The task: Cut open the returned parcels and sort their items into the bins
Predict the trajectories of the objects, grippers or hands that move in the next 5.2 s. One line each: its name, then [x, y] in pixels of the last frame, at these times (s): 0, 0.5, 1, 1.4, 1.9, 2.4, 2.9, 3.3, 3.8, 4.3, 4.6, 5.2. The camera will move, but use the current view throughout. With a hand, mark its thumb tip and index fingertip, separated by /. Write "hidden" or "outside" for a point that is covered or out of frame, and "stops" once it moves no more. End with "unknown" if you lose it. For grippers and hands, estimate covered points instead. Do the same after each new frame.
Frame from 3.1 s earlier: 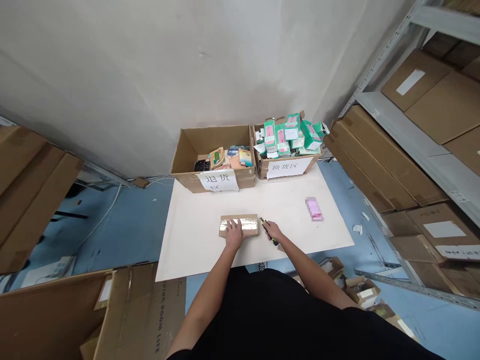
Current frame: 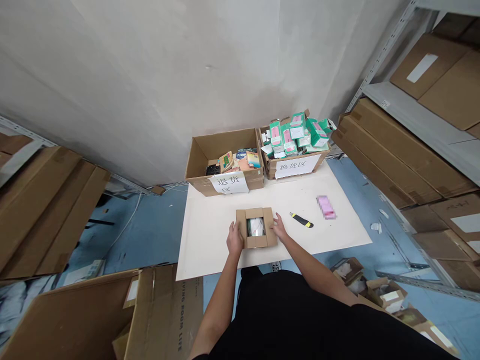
small brown cardboard parcel: [256, 227] [255, 226] [253, 225] [254, 224] [253, 225] [254, 225] [254, 226] [249, 227] [235, 225] [214, 227] stops
green and pink bottle box: [251, 227] [251, 227] [251, 227] [251, 220] [251, 220] [254, 225] [254, 223] [250, 223] [248, 214] [256, 215] stops
left hand: [240, 230]/[239, 220] [256, 239]/[258, 243] [259, 247]/[259, 247] [260, 247]/[260, 247] [259, 246]/[261, 246] [259, 246]/[259, 245] [258, 246]/[259, 244] [255, 246]/[256, 245] [240, 244]/[240, 243] [216, 245]/[219, 241] [221, 238]/[222, 225] [252, 213]/[255, 205]
right hand: [271, 227]/[272, 212] [260, 230]/[253, 222] [261, 220]/[254, 210] [254, 227]/[251, 215] [251, 220]/[253, 214] [253, 226]/[256, 225] [250, 229]/[250, 221] [249, 226]/[245, 217] [251, 207]/[246, 197] [254, 219]/[253, 206] [258, 223]/[249, 205] [260, 221]/[259, 213]

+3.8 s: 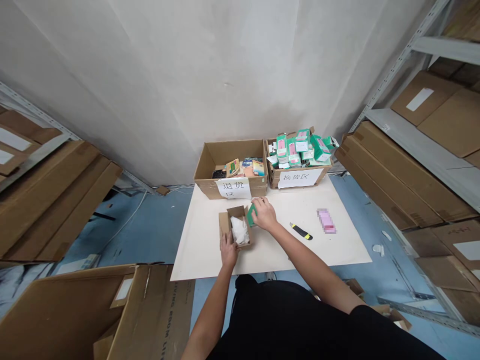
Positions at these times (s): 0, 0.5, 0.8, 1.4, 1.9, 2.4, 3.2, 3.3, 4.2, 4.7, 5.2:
small brown cardboard parcel: [236, 228] [216, 228] stops
green and pink bottle box: [251, 215] [258, 220] [257, 221] [259, 221] [256, 220] [258, 223] [296, 252] stops
pale green bottle: hidden hidden hidden [259, 223] [258, 220] [256, 222] [260, 209] [259, 206] [264, 201] stops
left hand: [238, 249]/[238, 249] [215, 247]/[218, 244] [221, 241]/[223, 228] [254, 219]/[257, 212] [252, 231]/[254, 213] [254, 231]/[253, 220] [264, 211]/[256, 191] [265, 206]/[256, 187] [268, 193]/[248, 172] stops
right hand: [254, 212]/[250, 202] [255, 225]/[255, 212] [258, 230]/[251, 212] [260, 228]/[260, 220] [253, 228]/[257, 220] unknown

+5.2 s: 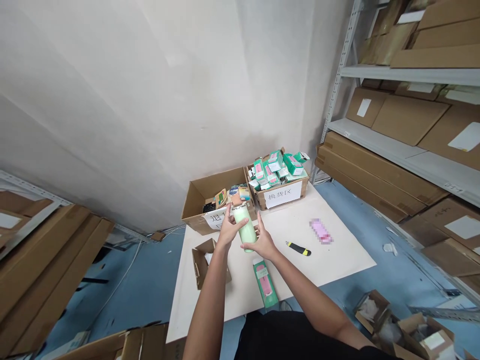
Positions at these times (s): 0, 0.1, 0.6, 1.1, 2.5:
green and pink bottle box: [265, 283] [265, 283] [265, 283] [265, 283] [235, 245]
pale green bottle: [245, 227] [245, 228] [249, 228] [259, 244] [268, 244]
left hand: [247, 219]/[229, 203] [246, 218]/[230, 203] [250, 222]/[232, 205] [255, 237]/[240, 225] [257, 256]/[259, 249]
right hand: [242, 245]/[258, 212] [243, 244]/[256, 213] [246, 245]/[257, 215] [253, 228]/[250, 216] [270, 232]/[269, 225]

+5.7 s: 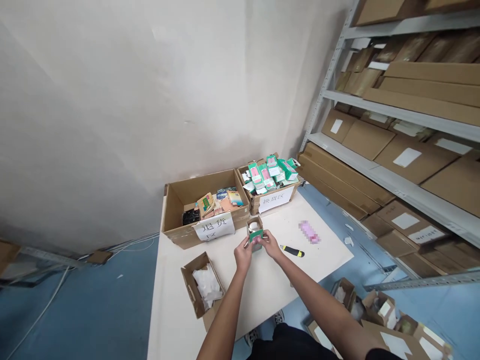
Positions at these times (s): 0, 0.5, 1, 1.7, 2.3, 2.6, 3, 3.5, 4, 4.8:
green and pink bottle box: [256, 235] [285, 184] [285, 156] [281, 161] stops
left hand: [252, 241]/[251, 235] [282, 182]/[279, 178] [282, 152]/[277, 151] [279, 162]/[275, 160] [276, 163]/[270, 161] [279, 164]/[272, 161] [277, 167]/[271, 164] [277, 169]/[271, 165] [281, 166]/[276, 161] [283, 166]/[275, 162]
right hand: [258, 239]/[260, 236] [289, 184]/[289, 178] [286, 158]/[286, 152] [281, 163]/[280, 159] [276, 165]/[276, 160] [279, 164]/[279, 159] [276, 168]/[276, 163] [275, 171]/[276, 166] [282, 162]/[283, 158] [283, 169]/[281, 169]

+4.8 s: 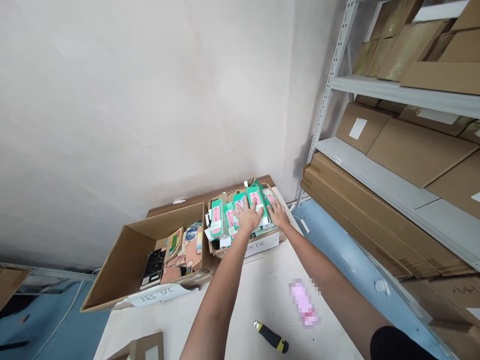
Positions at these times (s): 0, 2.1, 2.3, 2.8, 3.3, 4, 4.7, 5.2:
small brown cardboard parcel: [139, 349] [139, 349] [139, 349] [139, 349] [139, 349] outside [281, 341] outside
green and pink bottle box: [256, 201] [241, 209] [242, 207] [246, 212] stops
left hand: [262, 208]/[254, 199] [251, 222]/[245, 211] [250, 221]/[244, 209] [248, 225]/[242, 211] [211, 287]/[206, 266] outside outside unknown

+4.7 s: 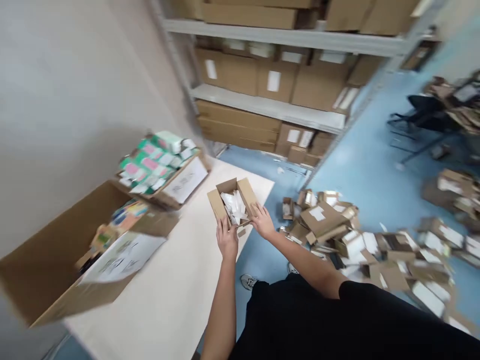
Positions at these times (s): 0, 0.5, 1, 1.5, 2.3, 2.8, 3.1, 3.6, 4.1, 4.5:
small brown cardboard parcel: [233, 205] [343, 197] [353, 222] [353, 222] hidden hidden hidden hidden hidden hidden
left hand: [237, 231]/[238, 227] [344, 212]/[345, 211] [372, 211]/[378, 204] [305, 220]/[304, 207] outside outside outside outside outside outside
right hand: [252, 224]/[249, 222] [361, 220]/[359, 216] [389, 227]/[392, 216] [319, 212]/[314, 200] outside outside outside outside outside outside

